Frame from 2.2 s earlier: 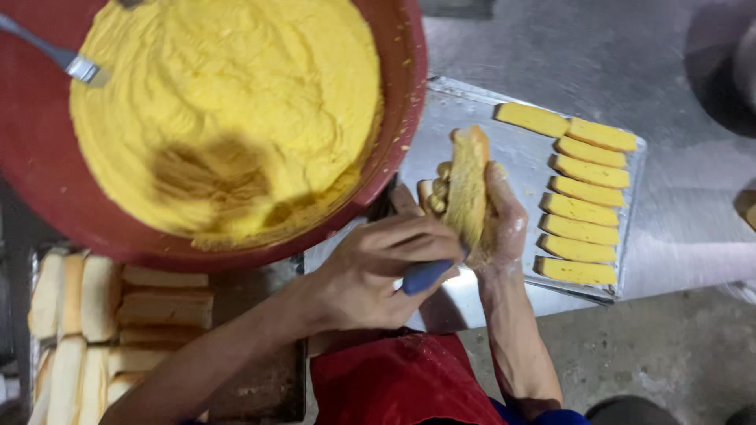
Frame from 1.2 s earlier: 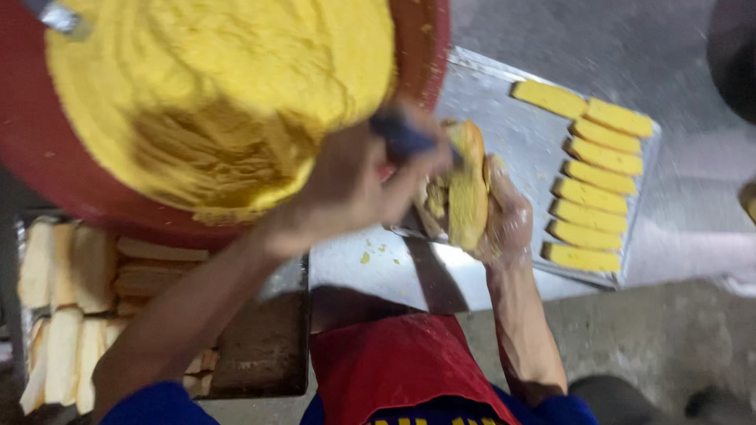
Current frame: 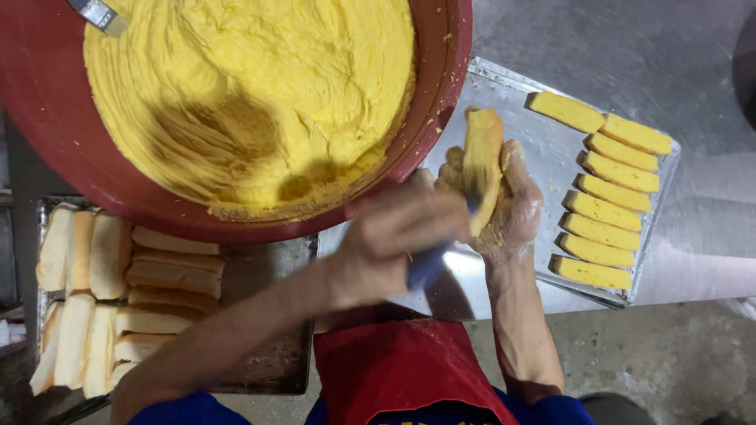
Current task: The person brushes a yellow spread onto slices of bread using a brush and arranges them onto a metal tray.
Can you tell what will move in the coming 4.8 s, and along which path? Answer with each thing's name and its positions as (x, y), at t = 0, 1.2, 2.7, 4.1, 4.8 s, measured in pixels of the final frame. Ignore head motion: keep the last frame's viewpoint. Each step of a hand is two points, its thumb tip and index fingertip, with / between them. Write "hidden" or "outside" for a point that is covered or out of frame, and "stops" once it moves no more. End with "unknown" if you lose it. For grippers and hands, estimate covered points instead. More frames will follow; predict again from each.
blue-handled brush: (446, 240) (322, 151) (395, 148) (491, 144) (417, 191)
bread slice: (481, 171) (456, 188) (554, 183) (576, 134) (544, 113)
left hand: (463, 226)/(467, 220) (356, 179)/(356, 164) (413, 156)/(412, 147) (507, 139)/(499, 124) (441, 196)/(444, 178)
right hand: (514, 151)/(470, 128) (533, 163)/(471, 158) (563, 173)/(536, 140) (579, 121)/(563, 104) (512, 121)/(528, 81)

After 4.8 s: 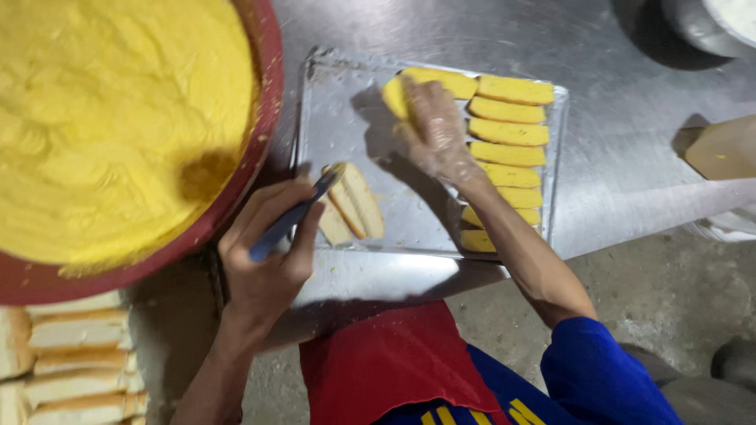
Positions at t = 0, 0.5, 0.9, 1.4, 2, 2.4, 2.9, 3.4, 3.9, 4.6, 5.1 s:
blue-handled brush: (295, 215) (294, 229) (297, 231) (287, 227) (290, 230) (301, 228) (288, 231) (237, 260) (205, 285) (102, 266) (215, 215)
bread slice: (402, 104) (392, 140) (400, 134) (439, 104) stops
bread slice: (364, 201) (364, 201) (364, 201) (364, 201) (364, 201) (364, 201) (364, 201) (364, 201) (375, 180) (384, 175) (415, 174)
left hand: (325, 212)/(317, 195) (312, 226)/(302, 210) (313, 227)/(304, 213) (307, 224)/(298, 212) (310, 227)/(301, 215) (317, 224)/(309, 212) (308, 227)/(300, 215) (257, 253)/(245, 243) (224, 274)/(207, 267) (117, 269)/(107, 249) (234, 223)/(221, 214)
right hand: (412, 113)/(413, 71) (405, 171)/(376, 161) (397, 153)/(398, 116) (462, 81)/(452, 51) (442, 70)/(444, 39) (456, 125)/(462, 86) (447, 121)/(458, 61) (483, 74)/(497, 46) (371, 188)/(383, 140) (462, 142)/(430, 145) (490, 157)/(467, 146)

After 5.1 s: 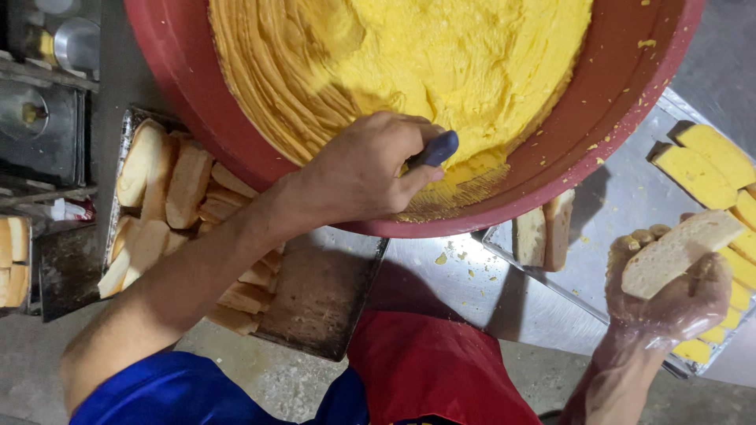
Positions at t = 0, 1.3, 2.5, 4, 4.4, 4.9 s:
blue-handled brush: (430, 156) (643, 338) (671, 189) (621, 258) (625, 270) (588, 311)
bread slice: (679, 253) (743, 265) (651, 271) (690, 192) (731, 222) (665, 240)
left hand: (448, 180)/(435, 157) (674, 327)/(710, 332) (702, 232)/(711, 214) (620, 294)/(662, 304) (637, 299)/(645, 276) (588, 313)/(617, 312)
right hand: (718, 259)/(691, 226) (707, 198)/(667, 160) (668, 203)/(621, 169) (684, 189)/(679, 157) (718, 177)/(677, 145) (661, 196)/(611, 171)

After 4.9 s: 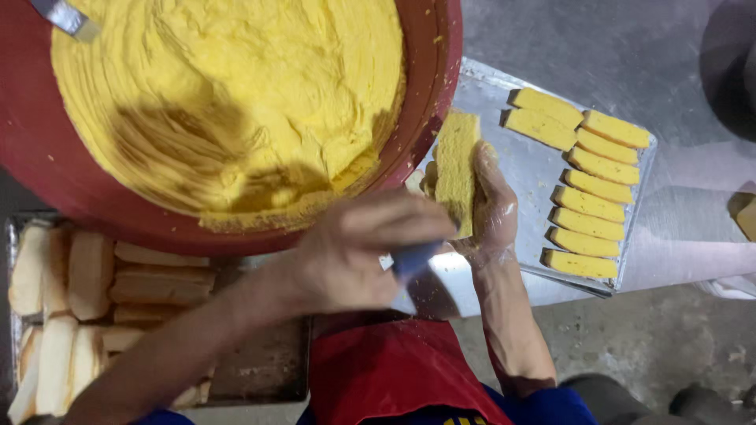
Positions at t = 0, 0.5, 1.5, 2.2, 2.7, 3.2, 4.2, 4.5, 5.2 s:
blue-handled brush: (430, 244) (291, 158) (426, 168) (418, 105) (251, 133) (269, 153) (423, 275) (432, 175) (313, 76)
bread slice: (456, 174) (506, 216) (471, 186) (478, 190) (499, 206) (520, 199) (475, 189) (470, 201) (516, 221)
left hand: (432, 247)/(447, 237) (302, 180)/(286, 179) (453, 182)/(451, 159) (453, 141)/(448, 131) (271, 146)/(269, 136) (290, 167)/(274, 176) (438, 277)/(444, 261) (453, 177)/(459, 165) (340, 82)/(330, 72)
right hand: (490, 152)/(452, 144) (533, 189)/(485, 175) (510, 164)/(478, 142) (520, 159)/(470, 142) (560, 173)/(486, 175) (567, 184)/(513, 166) (522, 155)/(476, 136) (508, 172)/(467, 150) (546, 192)/(500, 183)

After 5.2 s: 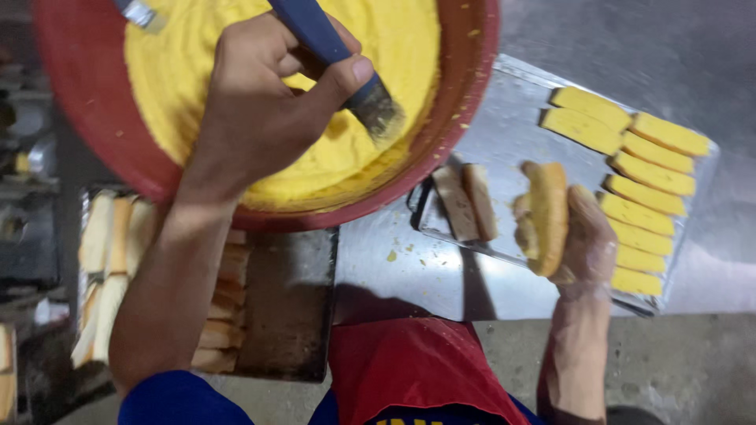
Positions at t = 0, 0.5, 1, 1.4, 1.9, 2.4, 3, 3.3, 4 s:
blue-handled brush: (337, 59) (273, 109) (336, 131) (510, 274) (531, 177) (503, 59) (541, 136) (519, 248) (390, 209)
bread slice: (547, 218) (540, 208) (531, 203) (534, 190) (541, 204) (549, 214) (569, 214) (574, 187) (540, 179)
left hand: (363, 65)/(353, 55) (294, 118)/(285, 116) (368, 146)/(366, 126) (520, 264)/(536, 261) (551, 198)/(558, 185) (517, 52)/(516, 53) (558, 171)/(558, 169) (545, 264)/(542, 252) (408, 210)/(405, 198)
right hand: (581, 188)/(531, 179) (591, 182)/(533, 176) (592, 175)/(528, 161) (592, 165)/(517, 153) (598, 181)/(519, 159) (545, 216)/(521, 168) (583, 184)/(553, 163) (599, 171)/(574, 160) (513, 203)/(491, 202)

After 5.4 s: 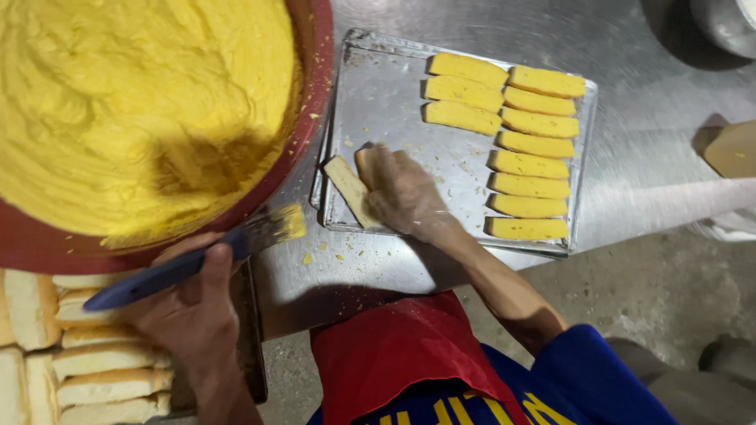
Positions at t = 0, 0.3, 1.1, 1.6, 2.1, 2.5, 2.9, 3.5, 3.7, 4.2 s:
blue-handled brush: (203, 260) (148, 286) (168, 150) (165, 166) (351, 185) (340, 211) (140, 135) (199, 159) (364, 217) (380, 250)
bread slice: (372, 175) (391, 178) (418, 170) (338, 174) (338, 179) (325, 178) (311, 179) (299, 148) (334, 143) (334, 145)
left hand: (221, 249)/(209, 244) (159, 267)/(154, 263) (189, 148)/(176, 140) (167, 157)/(162, 143) (375, 213)/(382, 191) (373, 233)/(363, 207) (162, 128)/(150, 129) (222, 162)/(215, 145) (392, 207)/(395, 190) (391, 255)/(387, 237)
right hand: (373, 191)/(383, 149) (398, 189)/(406, 147) (516, 148)/(490, 138) (470, 141)/(437, 127) (430, 134)/(399, 112) (438, 132)/(407, 117) (467, 131)/(429, 129) (451, 120)/(410, 114) (445, 101)/(410, 96) (441, 113)/(403, 94)

